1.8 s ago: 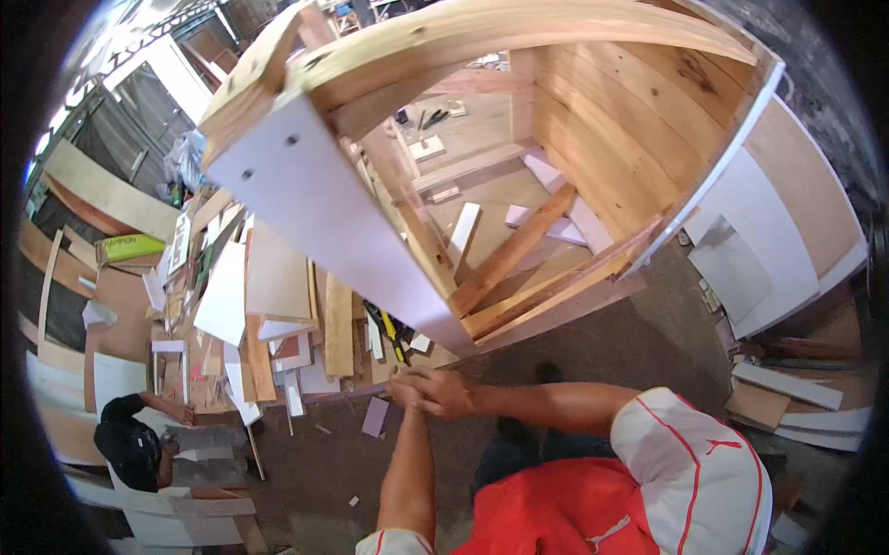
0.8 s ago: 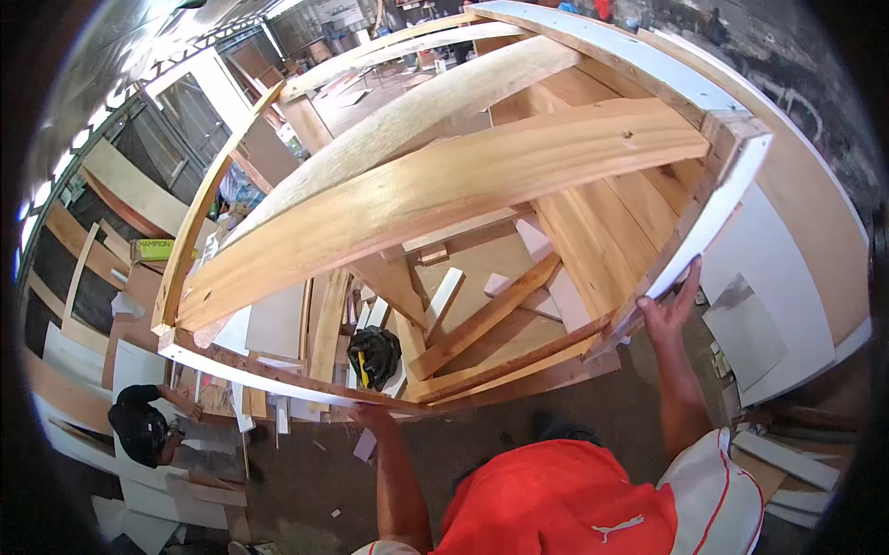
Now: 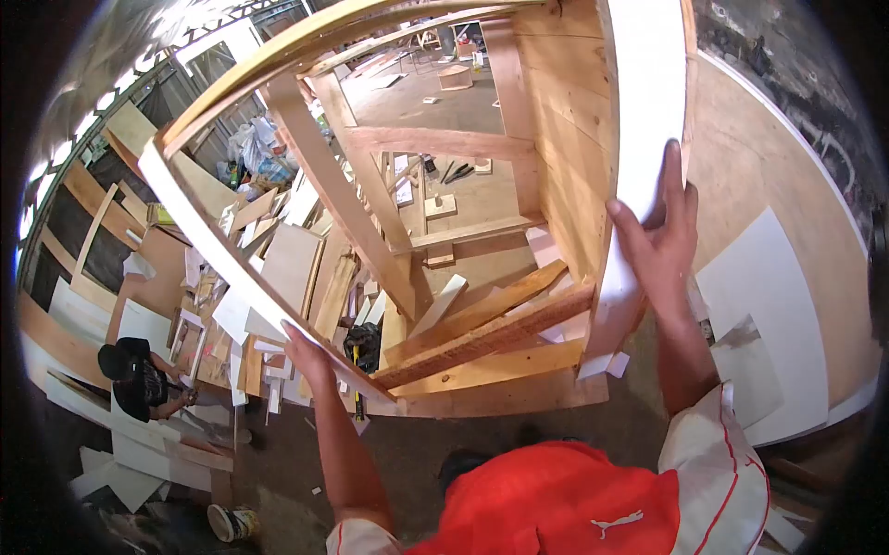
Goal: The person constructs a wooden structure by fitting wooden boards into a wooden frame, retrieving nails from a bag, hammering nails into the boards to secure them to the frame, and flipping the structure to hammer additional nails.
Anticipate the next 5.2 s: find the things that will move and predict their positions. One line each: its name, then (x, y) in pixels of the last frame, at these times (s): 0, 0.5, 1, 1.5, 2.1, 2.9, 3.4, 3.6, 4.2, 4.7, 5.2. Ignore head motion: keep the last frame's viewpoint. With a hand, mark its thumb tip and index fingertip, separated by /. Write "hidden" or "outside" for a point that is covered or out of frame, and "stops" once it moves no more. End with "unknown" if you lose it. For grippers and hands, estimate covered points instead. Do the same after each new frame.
wooden frame structure with white boards: (444, 201) (429, 173) (438, 180) (441, 195) (444, 200) (446, 213) (430, 216) (432, 215) (446, 229) (444, 234) (438, 240)
left hand: (279, 320)/(307, 330) (263, 224)/(288, 245) (261, 183)/(282, 209) (328, 281)/(305, 269) (321, 269)/(317, 269) (327, 277)/(334, 284) (331, 292)/(341, 301) (327, 289)/(338, 298) (322, 279)/(326, 280) (323, 291)/(333, 297) (323, 290)/(331, 296)
right hand: (619, 205)/(674, 145) (557, 71)/(596, 23) (563, 255)/(602, 198) (563, 259)/(590, 210) (550, 232)/(573, 187) (543, 226)/(563, 185) (541, 217)/(553, 175) (541, 226)/(555, 186) (535, 270)/(556, 235) (550, 229)/(564, 190) (550, 236)/(563, 196)

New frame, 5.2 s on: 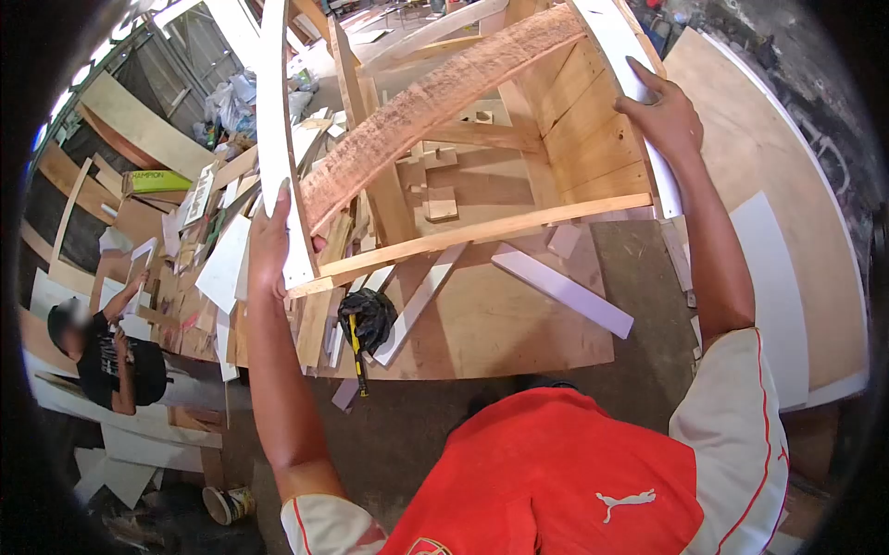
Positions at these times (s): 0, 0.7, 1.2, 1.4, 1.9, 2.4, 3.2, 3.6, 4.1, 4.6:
wooden frame structure with white boards: (451, 132) (476, 156) (464, 167) (471, 167) (465, 162) (461, 157) (460, 161) (452, 179) (472, 180) (454, 181)
left hand: (281, 184)/(296, 200) (280, 180)/(297, 194) (283, 178)/(295, 195) (286, 174)/(297, 189) (287, 171)/(300, 190) (289, 168)/(300, 187) (292, 165)/(304, 187) (302, 164)/(315, 166) (293, 160)/(305, 152) (245, 192)/(295, 176)
right hand: (621, 104)/(630, 60) (632, 131)/(645, 85) (612, 118)/(623, 76) (613, 130)/(625, 89) (600, 130)/(614, 92) (589, 131)/(601, 94) (592, 130)/(607, 93) (595, 118)/(608, 91) (599, 118)/(612, 94) (604, 122)/(619, 99)

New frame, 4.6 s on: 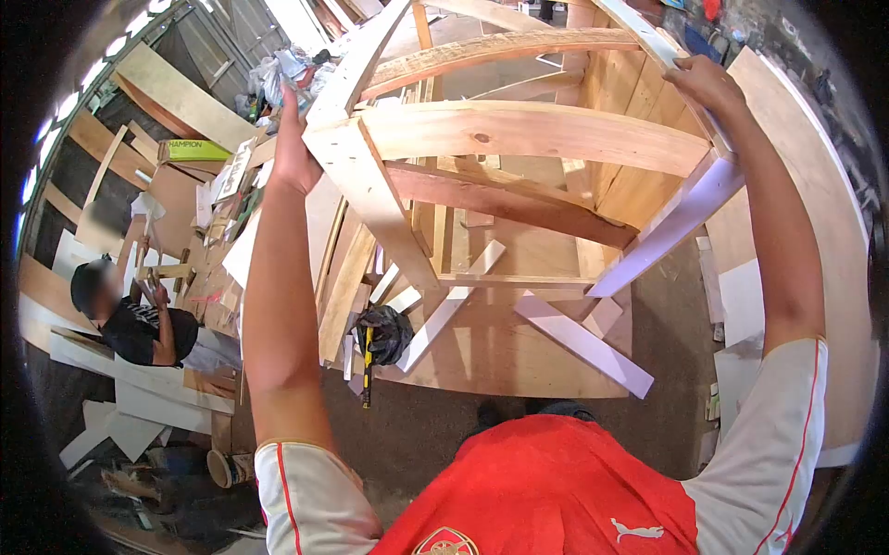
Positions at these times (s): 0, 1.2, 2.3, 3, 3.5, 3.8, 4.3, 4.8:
wooden frame structure with white boards: (507, 146) (510, 159) (519, 130) (509, 128) stops
yellow-handled hammer: (368, 362) (371, 349) (395, 236) (385, 182) (407, 230) (410, 229) (412, 235) (437, 258)
left hand: (287, 87)/(344, 90) (371, 388)/(366, 385) (344, 158)/(364, 179) (337, 156)/(352, 185) (328, 155)/(348, 184) (330, 155)/(350, 184) stops
right hand: (667, 76)/(678, 62) (357, 372)/(375, 371) (404, 297)/(413, 250) (371, 269)/(387, 218) (411, 295)/(417, 253) (416, 292)/(417, 249) (419, 286)/(416, 250) (420, 305)/(436, 292)

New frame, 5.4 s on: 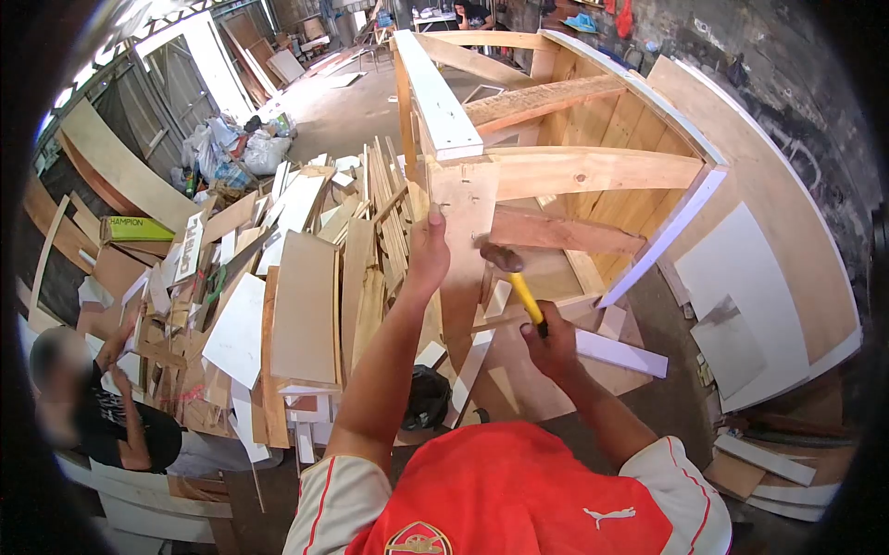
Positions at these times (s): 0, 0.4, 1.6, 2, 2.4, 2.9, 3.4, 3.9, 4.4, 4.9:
wooden frame structure with white boards: (545, 169) (544, 169) (539, 173) (536, 172) (547, 187) (547, 187) (542, 186) (531, 193) stops
yellow-handled hammer: (524, 291) (509, 313) (501, 286) (507, 300) (518, 287) (647, 312) (669, 297) (688, 275) (673, 282) (663, 284)
left hand: (432, 208)/(443, 235) (429, 208)/(444, 215) (424, 206)/(436, 226) (422, 207)/(437, 224) (400, 213)/(388, 204) (611, 291)/(599, 261) (663, 253)/(640, 243) (647, 252)/(636, 243) stops
right hand: (521, 323)/(530, 310) (499, 318)/(506, 303) (516, 303)/(522, 291) (517, 310)/(522, 298) (534, 311)/(541, 294) (645, 335)/(647, 334) (673, 312)/(673, 310) (691, 299)/(691, 289) (677, 305)/(676, 297) (666, 307)/(667, 294)

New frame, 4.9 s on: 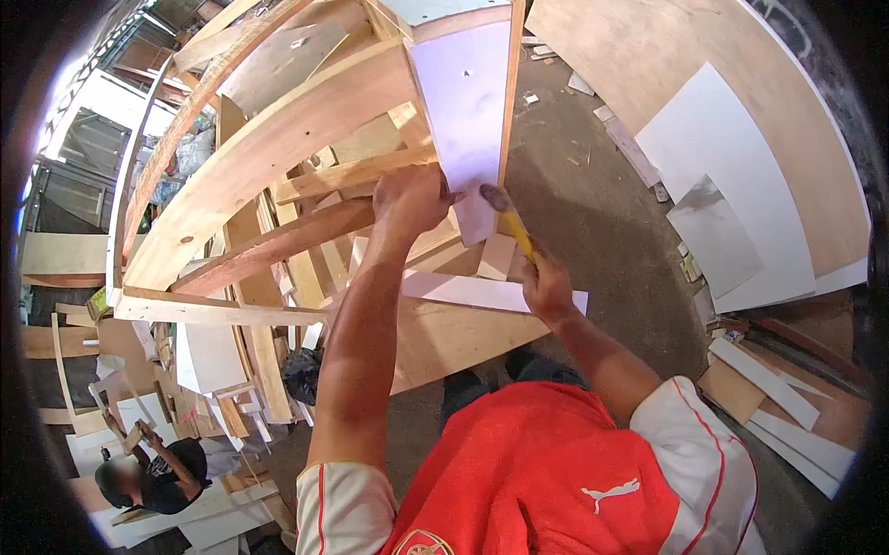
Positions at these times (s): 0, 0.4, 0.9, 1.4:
yellow-handled hammer: (515, 229) (516, 234) (527, 252) (506, 248)
left hand: (458, 195)/(439, 192) (460, 196)/(438, 193) (461, 207)/(452, 180) (455, 206)/(446, 181)
right hand: (523, 265)/(527, 242) (527, 264)/(530, 243) (524, 276)/(527, 263) (511, 278)/(522, 258)

